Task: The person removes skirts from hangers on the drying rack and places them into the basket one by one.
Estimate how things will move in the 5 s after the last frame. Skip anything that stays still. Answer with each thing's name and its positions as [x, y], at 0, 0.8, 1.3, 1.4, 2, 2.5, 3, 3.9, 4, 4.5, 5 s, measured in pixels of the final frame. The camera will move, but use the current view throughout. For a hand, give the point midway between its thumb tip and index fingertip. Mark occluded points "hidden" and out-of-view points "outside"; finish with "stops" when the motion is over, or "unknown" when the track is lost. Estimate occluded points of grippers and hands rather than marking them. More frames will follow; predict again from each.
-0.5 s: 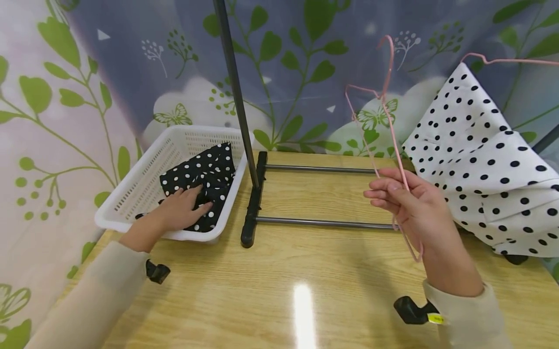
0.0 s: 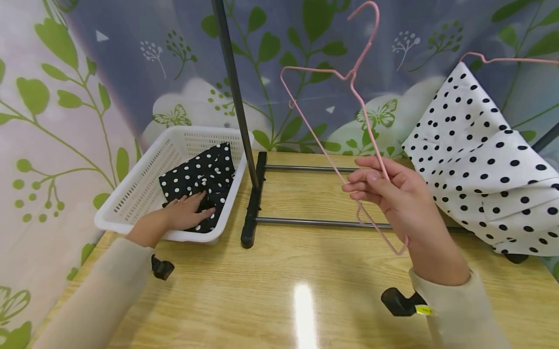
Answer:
black skirt with white polka dots: [203, 182] [176, 189] stops
pink wire hanger: [351, 121] [301, 92] [293, 82] [292, 82] [286, 94] [278, 96] stops
left hand: [215, 198] [212, 195] [208, 183] [210, 175] [216, 104] [227, 97] [237, 107] [254, 125] [254, 124] [256, 127] [256, 128]
right hand: [356, 167] [314, 139] [302, 129] [301, 127] [302, 127] [296, 127] [299, 123] [341, 109] [345, 110] [357, 114] [374, 114]

